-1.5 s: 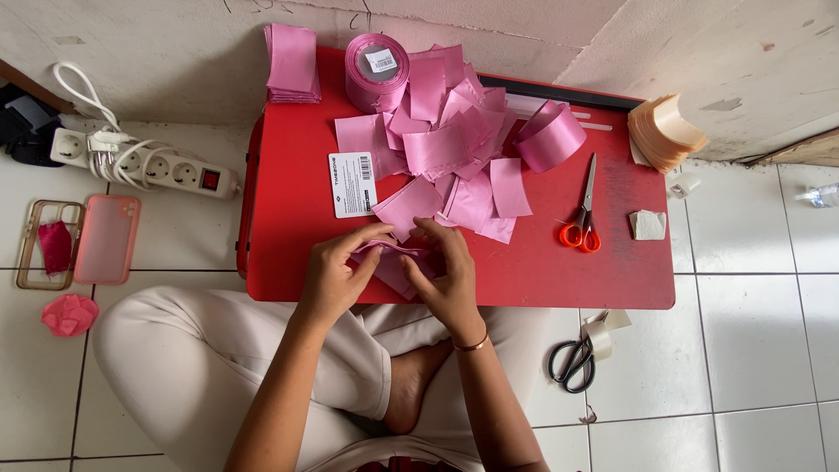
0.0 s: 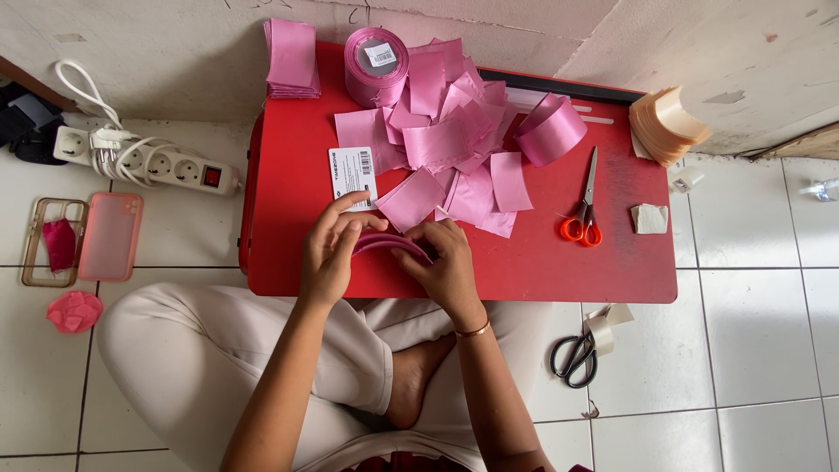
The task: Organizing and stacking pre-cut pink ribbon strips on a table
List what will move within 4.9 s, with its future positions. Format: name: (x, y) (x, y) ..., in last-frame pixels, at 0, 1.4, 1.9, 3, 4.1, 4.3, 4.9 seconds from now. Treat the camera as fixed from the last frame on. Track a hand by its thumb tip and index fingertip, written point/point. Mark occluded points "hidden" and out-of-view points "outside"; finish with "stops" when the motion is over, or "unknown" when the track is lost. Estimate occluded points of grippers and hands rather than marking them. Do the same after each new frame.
small stack of pink ribbon strips: (391, 244) (399, 249) (399, 255) (389, 237) (401, 261) (403, 255) (389, 243)
left hand: (355, 222)/(369, 194) (370, 226)/(385, 214) (371, 228)/(396, 236) (387, 238)/(387, 232) (417, 273)/(437, 252) (413, 254)/(427, 265) (395, 229)/(405, 236)
right hand: (394, 255)/(407, 246) (387, 258)/(401, 245) (378, 267)/(396, 248) (414, 236)/(415, 233) (418, 250)/(422, 242) (417, 247)/(424, 238) (372, 283)/(414, 204)

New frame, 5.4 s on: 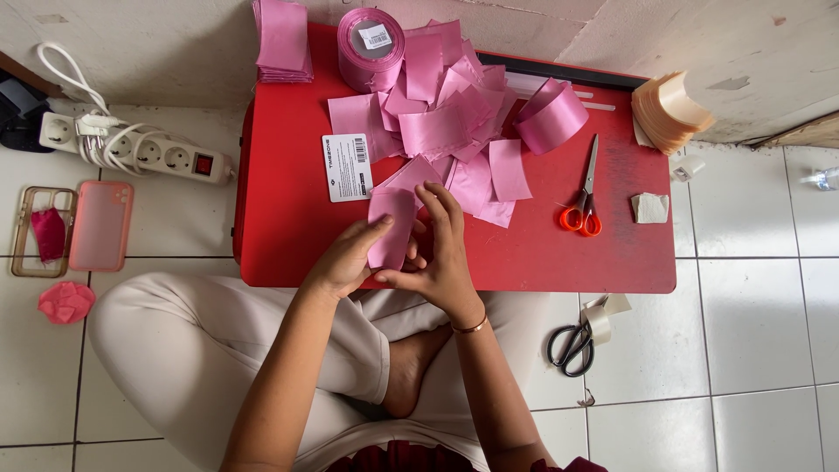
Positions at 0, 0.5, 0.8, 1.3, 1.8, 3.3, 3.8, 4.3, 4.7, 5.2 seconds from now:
small stack of pink ribbon strips: (389, 228) (408, 238) (405, 240) (404, 243) (414, 229) (245, 19) (263, 26) (277, 24) (285, 28) (281, 16)
left hand: (399, 216)/(409, 235) (409, 233)/(405, 262) (406, 233)/(402, 258) (409, 229)/(406, 254) (404, 239)/(410, 238) (211, 25)/(214, 11) (245, 3)/outside (258, 6)/outside outside (363, 164)/(371, 148)
right hand: (371, 280)/(417, 191) (393, 280)/(421, 188) (397, 266)/(410, 196) (413, 232)/(413, 192) (439, 220)/(439, 218) (418, 223)/(427, 206) (420, 219)/(426, 211) (422, 219)/(427, 211) (422, 216)/(427, 209) (415, 216)/(421, 211)

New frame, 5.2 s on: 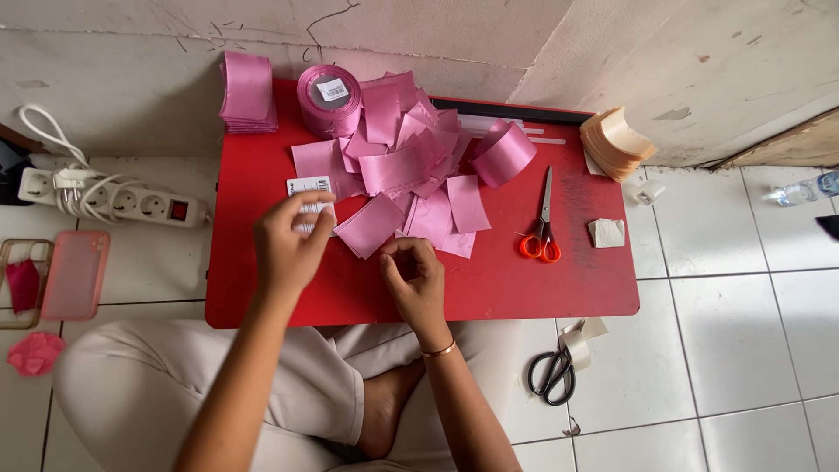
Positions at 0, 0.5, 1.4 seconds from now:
left hand: (325, 214)/(332, 199) (329, 239)/(340, 235) (344, 234)/(348, 227)
right hand: (381, 258)/(385, 253) (423, 182)/(433, 165) (421, 183)/(429, 177)

